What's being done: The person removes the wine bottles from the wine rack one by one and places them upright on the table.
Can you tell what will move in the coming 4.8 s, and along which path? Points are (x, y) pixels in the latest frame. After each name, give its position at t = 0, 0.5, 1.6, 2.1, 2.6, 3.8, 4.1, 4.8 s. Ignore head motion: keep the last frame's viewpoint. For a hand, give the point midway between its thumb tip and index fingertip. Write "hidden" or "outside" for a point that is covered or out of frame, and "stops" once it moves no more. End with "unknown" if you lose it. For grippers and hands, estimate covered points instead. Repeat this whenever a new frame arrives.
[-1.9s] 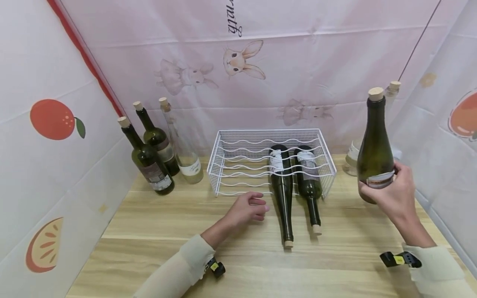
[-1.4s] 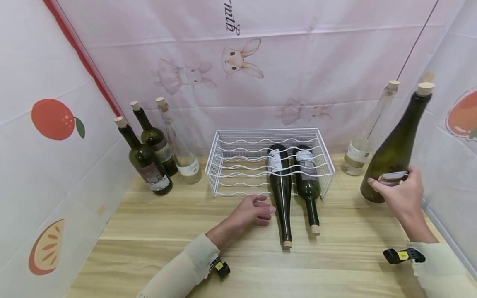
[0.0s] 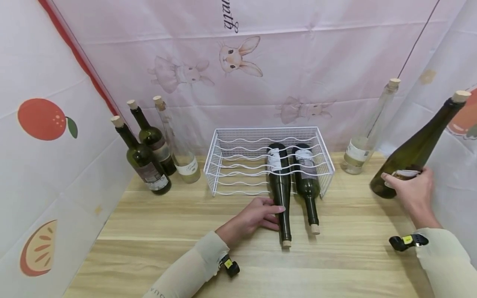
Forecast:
tall green bottle with black-and-white illustrated label: (280, 188) (280, 188) (280, 188) (281, 188) (281, 188) (279, 195) (279, 196) (275, 200)
left hand: (279, 207) (282, 206) (285, 207) (285, 207) (284, 208) (281, 215) (280, 216) (274, 220)

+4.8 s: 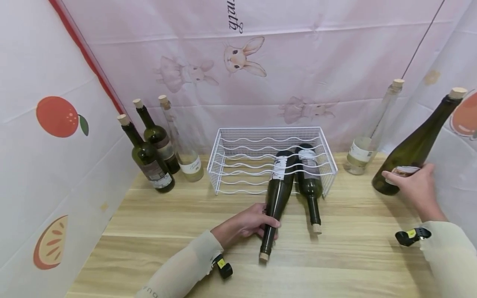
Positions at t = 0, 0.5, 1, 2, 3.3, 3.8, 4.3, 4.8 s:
tall green bottle with black-and-white illustrated label: (277, 199) (273, 199) (271, 198) (264, 200) (255, 203) (252, 203) (250, 203) (248, 202)
left hand: (276, 219) (269, 220) (264, 220) (250, 223) (232, 220) (226, 217) (220, 213) (216, 206)
right hand: (397, 168) (400, 171) (388, 189) (368, 170) (351, 169) (347, 169) (341, 170) (334, 170)

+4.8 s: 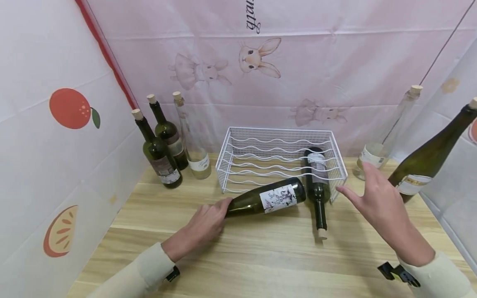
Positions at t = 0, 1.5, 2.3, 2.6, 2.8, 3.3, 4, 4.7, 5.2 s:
tall green bottle with black-and-white illustrated label: (256, 202) (255, 196) (259, 194) (260, 194) (261, 194) (263, 195) (271, 198) (278, 192) (286, 186)
left hand: (224, 205) (222, 192) (224, 190) (225, 191) (226, 191) (229, 191) (236, 192) (243, 189) (252, 196)
right hand: (345, 175) (288, 199) (271, 200) (270, 199) (269, 196) (270, 188) (277, 195) (286, 187) (294, 182)

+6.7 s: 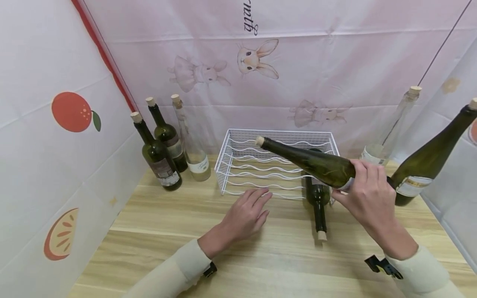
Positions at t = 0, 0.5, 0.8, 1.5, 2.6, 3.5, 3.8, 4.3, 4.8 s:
tall green bottle with black-and-white illustrated label: (332, 170) (344, 165) (351, 161) (367, 154) (375, 158) (382, 158) stops
left hand: (266, 202) (268, 201) (271, 201) (283, 200) (297, 200) (307, 204) (315, 208) (319, 211) (322, 212)
right hand: (341, 174) (351, 170) (358, 169) (367, 170) (369, 172) (370, 175) (373, 174) (374, 175) (369, 185)

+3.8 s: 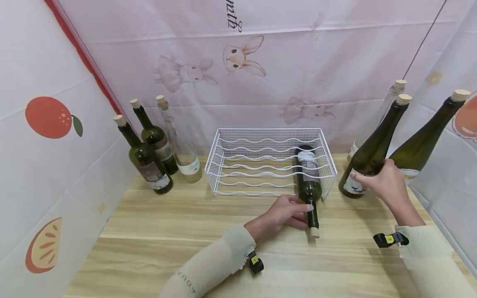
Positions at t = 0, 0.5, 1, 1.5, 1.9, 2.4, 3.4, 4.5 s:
short green bottle with purple-grey label: (309, 183) (308, 183) (309, 183) (309, 183) (309, 183) (307, 184) (297, 184) (281, 186)
left hand: (306, 205) (311, 208) (314, 209) (314, 211) (313, 211) (311, 211) (289, 213) (266, 215)
right hand: (363, 169) (364, 169) (359, 179) (360, 185) (362, 190) (361, 188) (354, 182) (335, 179)

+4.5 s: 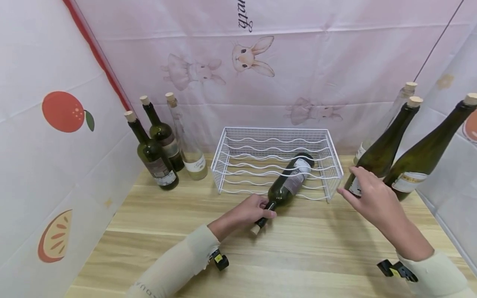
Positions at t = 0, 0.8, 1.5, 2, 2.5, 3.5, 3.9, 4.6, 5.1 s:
short green bottle with purple-grey label: (287, 186) (281, 191) (282, 196) (278, 197) (278, 197) (281, 200) (282, 201) (288, 200) (296, 196)
left hand: (271, 215) (256, 218) (252, 214) (246, 208) (243, 201) (246, 197) (247, 196) (252, 194) (257, 189)
right hand: (341, 181) (332, 180) (328, 180) (319, 183) (301, 189) (289, 201) (290, 202) (296, 202) (303, 199)

